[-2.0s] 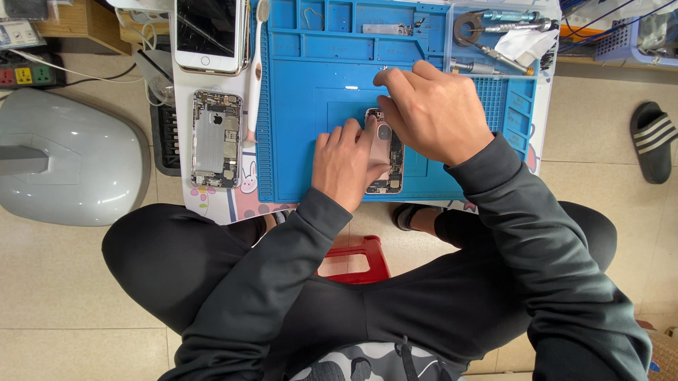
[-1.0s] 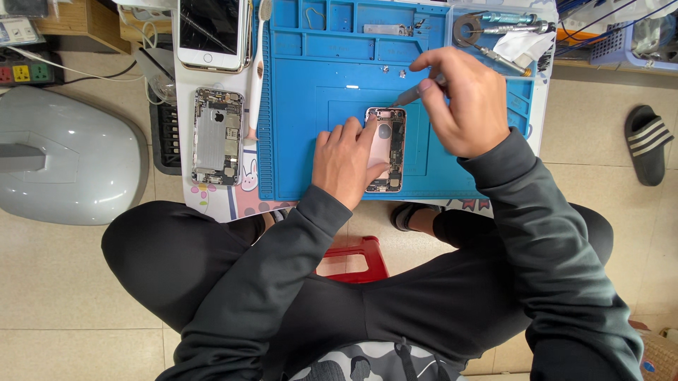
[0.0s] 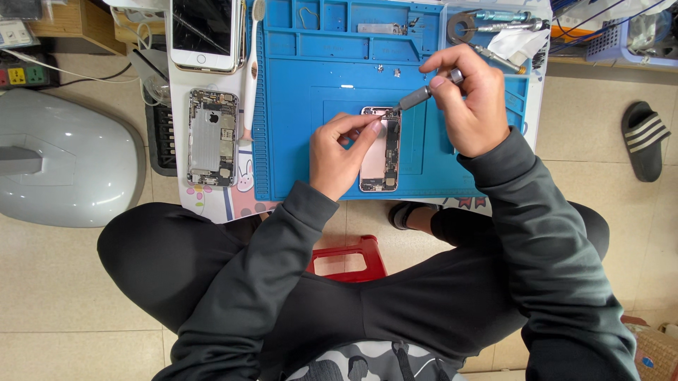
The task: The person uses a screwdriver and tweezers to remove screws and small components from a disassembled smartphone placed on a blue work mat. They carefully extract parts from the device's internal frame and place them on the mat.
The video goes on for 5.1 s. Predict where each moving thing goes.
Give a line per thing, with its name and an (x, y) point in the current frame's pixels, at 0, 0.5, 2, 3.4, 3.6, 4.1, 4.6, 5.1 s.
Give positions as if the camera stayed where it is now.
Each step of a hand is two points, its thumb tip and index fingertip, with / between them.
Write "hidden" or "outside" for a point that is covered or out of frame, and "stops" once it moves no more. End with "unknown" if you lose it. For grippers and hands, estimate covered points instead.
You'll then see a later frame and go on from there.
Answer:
gray precision screwdriver: (422, 94) (529, 39) (503, 51) stops
curved metal tweezers: hidden (456, 117) (452, 126) (441, 132) (440, 135) (435, 137) (436, 137) (434, 127)
left hand: (377, 126)/(381, 121) (385, 136)/(389, 128) (367, 114)/(369, 107) (378, 125)/(378, 121) (379, 125)/(380, 121) (378, 124)/(381, 122) (380, 126)/(381, 123) (385, 130)/(382, 124)
right hand: (440, 77)/(427, 70) (543, 45)/(538, 28) (453, 102)/(446, 97) (404, 120)/(405, 128) (405, 125)/(403, 133) (402, 127)/(401, 135) (400, 128)/(400, 134) (400, 121)/(403, 127)

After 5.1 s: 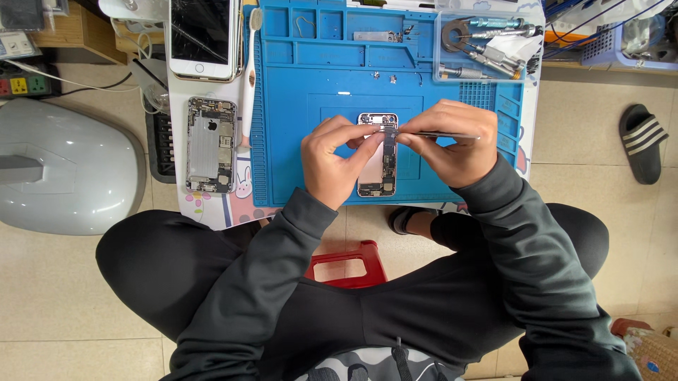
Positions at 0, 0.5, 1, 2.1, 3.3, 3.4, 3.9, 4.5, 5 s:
curved metal tweezers: (429, 133) (379, 93) (337, 85) (350, 92) (419, 154) (420, 154) (447, 122) stops
left hand: (381, 136)/(379, 130) (379, 151)/(381, 141) (383, 166)/(372, 154) (382, 167)/(375, 153) (378, 206)/(382, 159) (378, 206)/(382, 159) (373, 199)/(381, 156) (360, 205)/(371, 144) (362, 205)/(373, 151)
right hand: (396, 127)/(399, 134) (377, 85)/(373, 87) (357, 81)/(354, 77) (357, 82)/(353, 81) (436, 149)/(427, 141) (438, 155)/(428, 145) (446, 167)/(443, 126) (441, 160)/(441, 125) (402, 133)/(391, 119)

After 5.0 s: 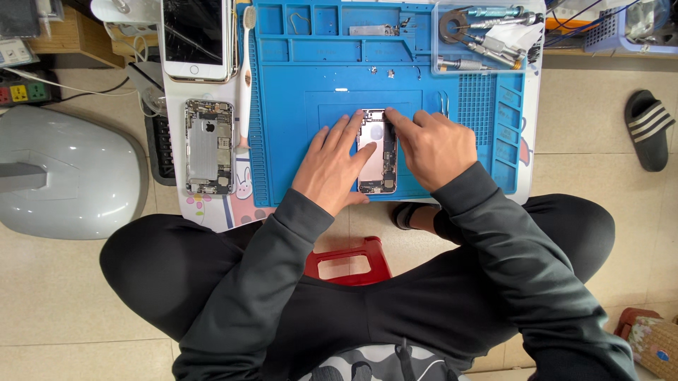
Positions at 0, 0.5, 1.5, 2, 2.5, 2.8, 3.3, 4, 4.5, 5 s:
opened rose-gold phone frame: (377, 151) (380, 152) (381, 144) (372, 104) (375, 103) (380, 102) (382, 105) (385, 99) stops
gray precision screwdriver: (497, 45) (497, 45) (497, 45) (497, 45) (498, 49) (499, 47) (498, 46) (512, 41) (436, 101) (408, 107)
left hand: (364, 203)/(373, 148) (367, 198)/(375, 146) (401, 166)/(370, 102) (366, 128)/(357, 102) (362, 130)/(357, 95) (360, 130)/(359, 99) (360, 129)/(364, 111) (361, 127)/(362, 107) (362, 125)/(358, 108) (364, 127)/(359, 117)
right hand: (401, 129)/(391, 115) (406, 126)/(389, 113) (387, 153)/(390, 143) (421, 115)/(418, 113) (497, 55)/(506, 41) (493, 56)/(506, 37) (495, 57)/(504, 39) (514, 45)/(520, 34) (444, 89)/(444, 89) (396, 108)/(401, 107)

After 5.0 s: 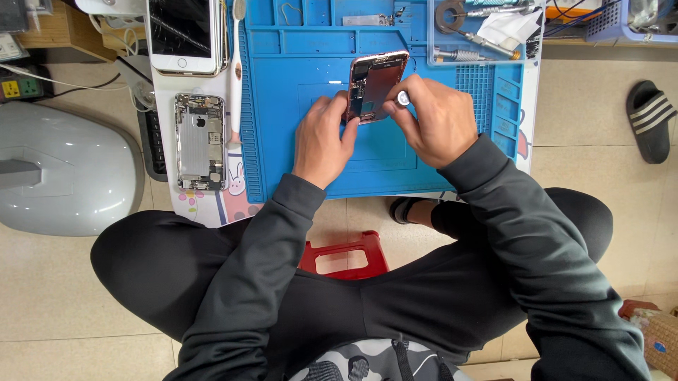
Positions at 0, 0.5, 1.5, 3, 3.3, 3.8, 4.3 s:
gray precision screwdriver: (402, 99) (402, 99) (393, 100) (392, 98) (385, 100) (391, 97) (387, 103)
right hand: (389, 100)/(395, 99) (391, 98)/(395, 98) (382, 103)/(391, 103) (381, 100)/(385, 86) (379, 100)/(388, 81) (384, 97)/(403, 99) (377, 101)/(394, 103)

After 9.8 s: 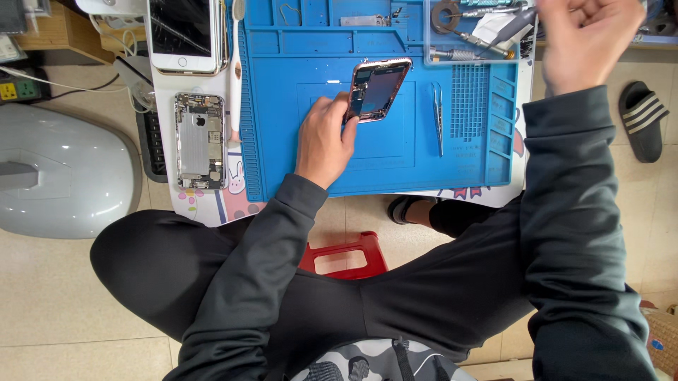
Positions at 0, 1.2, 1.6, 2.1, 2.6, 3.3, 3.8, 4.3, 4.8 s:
gray precision screwdriver: (514, 26) (482, 32) stops
curved metal tweezers: (439, 119) (439, 119) (440, 104) (403, 149) (420, 124) (402, 125) stops
right hand: outside/(554, 11) (451, 96)/(463, 98) (442, 110)/(450, 113) (416, 133)/(409, 124) (405, 124)/(409, 124) (387, 122)/(388, 121) stops

